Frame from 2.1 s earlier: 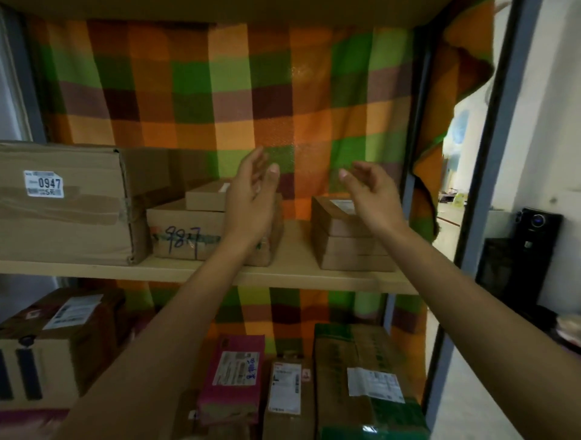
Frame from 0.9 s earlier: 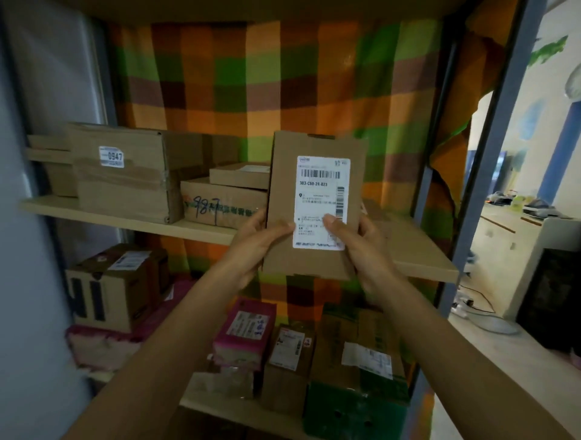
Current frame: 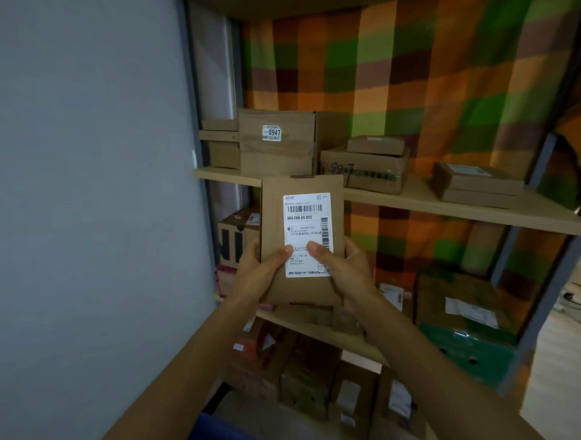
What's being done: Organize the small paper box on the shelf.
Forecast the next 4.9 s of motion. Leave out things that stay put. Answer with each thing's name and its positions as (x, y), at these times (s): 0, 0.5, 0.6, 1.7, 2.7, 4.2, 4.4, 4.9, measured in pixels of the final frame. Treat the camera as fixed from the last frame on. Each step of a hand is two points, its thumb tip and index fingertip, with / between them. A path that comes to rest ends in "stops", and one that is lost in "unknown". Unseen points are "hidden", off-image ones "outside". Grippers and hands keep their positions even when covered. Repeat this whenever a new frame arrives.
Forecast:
small brown cardboard box with white label: (302, 239) (243, 282) (239, 285) (232, 284) (213, 302) (223, 320) (226, 316) (228, 315)
left hand: (291, 248)/(275, 236) (254, 296)/(237, 253) (246, 297)/(238, 256) (212, 311)/(215, 283) (194, 302)/(181, 291) (214, 324)/(218, 309) (221, 337)/(210, 304) (207, 334)/(203, 308)
right hand: (308, 247)/(318, 237) (239, 273)/(244, 266) (221, 276)/(246, 264) (246, 294)/(252, 291) (214, 321)/(236, 288) (203, 290)/(238, 282) (211, 282)/(253, 277) (236, 298)/(236, 295)

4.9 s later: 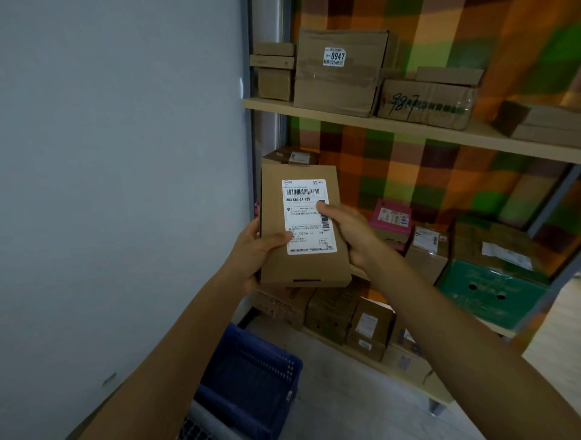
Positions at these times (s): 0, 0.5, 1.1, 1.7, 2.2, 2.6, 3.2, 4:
small brown cardboard box with white label: (303, 225) (299, 228) (290, 214) (283, 220) (280, 249) (281, 232) (274, 250) (288, 223)
left hand: (292, 235)/(281, 217) (285, 235)/(264, 217) (290, 233)/(288, 221) (272, 226)/(290, 229) (275, 221)/(292, 220) (289, 223)/(286, 199) (266, 186)/(285, 201) (289, 222)/(285, 200)
right hand: (314, 209)/(312, 208) (311, 211)/(318, 207) (292, 194)/(287, 199) (272, 200)/(278, 206) (288, 195)/(275, 206) (276, 201)/(277, 200) (306, 185)/(283, 206) (290, 213)/(283, 196)

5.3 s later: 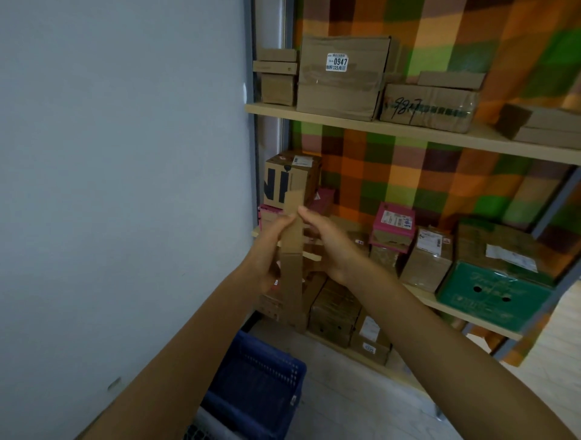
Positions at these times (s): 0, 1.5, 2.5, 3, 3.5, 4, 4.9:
small brown cardboard box with white label: (292, 254) (319, 222) (318, 221) (328, 234) (320, 220) (317, 228) (438, 206)
left hand: (300, 210)/(303, 217) (325, 232)/(312, 218) (305, 232)/(301, 218) (330, 243)/(297, 217) (325, 242)/(317, 224) (294, 234)/(297, 220) (435, 255)/(386, 190)
right hand: (296, 208)/(292, 214) (313, 208)/(306, 211) (329, 216)/(332, 221) (339, 223)/(340, 223) (322, 208)/(316, 211) (329, 225)/(346, 213) (443, 209)/(457, 195)

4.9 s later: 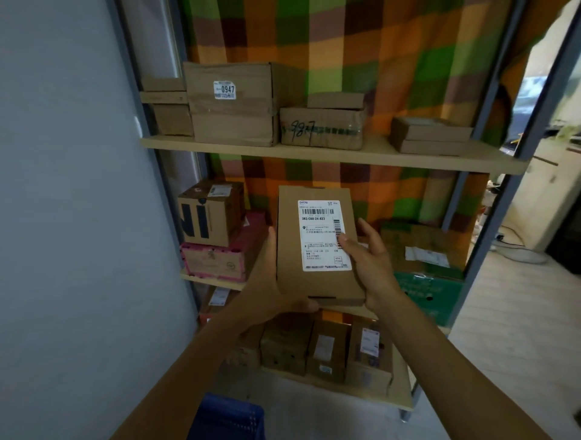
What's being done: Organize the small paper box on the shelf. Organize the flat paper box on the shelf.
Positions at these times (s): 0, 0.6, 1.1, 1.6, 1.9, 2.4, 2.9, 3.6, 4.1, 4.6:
small brown cardboard box with white label: (319, 245) (387, 128) (383, 65) (349, 63) (337, 80) (336, 86) stops
flat brown cardboard box with red-edged sticker: (431, 129) (431, 129) (431, 129) (431, 129) (431, 129) (431, 129) (431, 129) (431, 129) (441, 117) (455, 92)
left hand: (328, 297)/(279, 225) (384, 178)/(358, 110) (374, 87)/(357, 57) (333, 73)/(328, 58) (325, 87)/(319, 71) (328, 72)/(307, 58) (365, 56)/(355, 42) (405, 79)/(400, 68) (412, 89)/(428, 95) (433, 103)/(421, 108)
right hand: (338, 237)/(352, 218) (399, 175)/(421, 107) (388, 78)/(398, 46) (355, 62)/(360, 57) (344, 79)/(347, 75) (360, 69)/(367, 73) (432, 62)/(426, 72) (455, 83)/(449, 94) (460, 101)/(448, 116) (475, 109)/(493, 83)

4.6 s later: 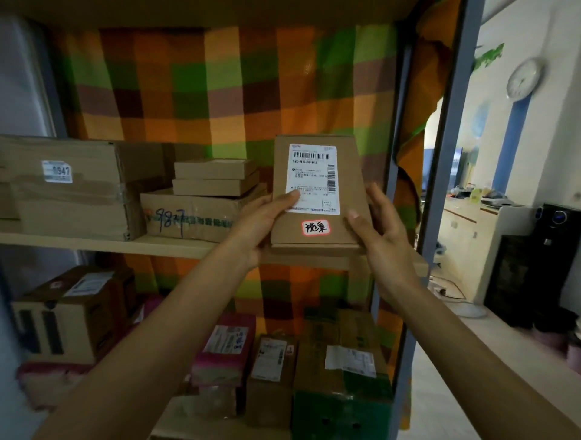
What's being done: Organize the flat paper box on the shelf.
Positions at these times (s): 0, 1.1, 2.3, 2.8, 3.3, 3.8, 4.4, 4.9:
flat brown cardboard box with red-edged sticker: (318, 193) outside outside outside outside outside outside outside
left hand: (300, 202)/(295, 203) outside outside outside outside outside outside outside
right hand: (346, 213)/(365, 181) outside outside outside outside outside outside outside

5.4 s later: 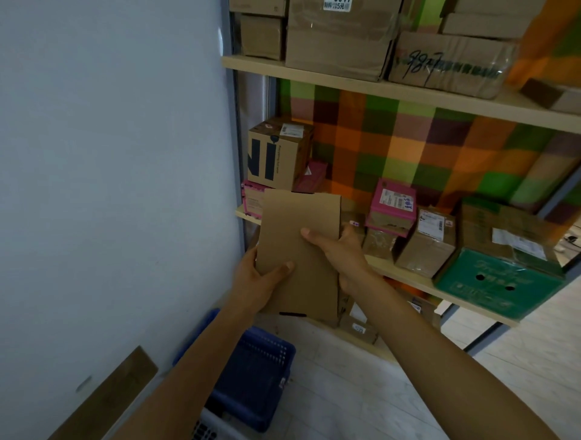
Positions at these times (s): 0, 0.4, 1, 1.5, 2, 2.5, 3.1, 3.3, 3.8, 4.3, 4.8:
flat brown cardboard box with red-edged sticker: (299, 254) (304, 253) (306, 245) (290, 242) (300, 250) (296, 243) (298, 248) (299, 246) (294, 252) (310, 255) (292, 250)
left hand: (291, 260)/(275, 246) (294, 260)/(293, 262) (296, 247)/(293, 236) (297, 270)/(298, 250) (306, 274)/(306, 258) (286, 262)/(272, 238) (280, 268)/(264, 241) (305, 266)/(275, 233) (309, 264)/(296, 244) (317, 256)/(308, 236) (286, 260)/(299, 252)
right hand: (306, 223)/(322, 220) (335, 203)/(302, 211) (306, 197)/(305, 206) (308, 197)/(314, 206) (301, 208)/(298, 217) (309, 205)/(314, 211) (307, 219)/(308, 216) (308, 217)/(313, 213) (284, 214)/(293, 211) (310, 216)/(304, 226) (317, 210)/(309, 223)

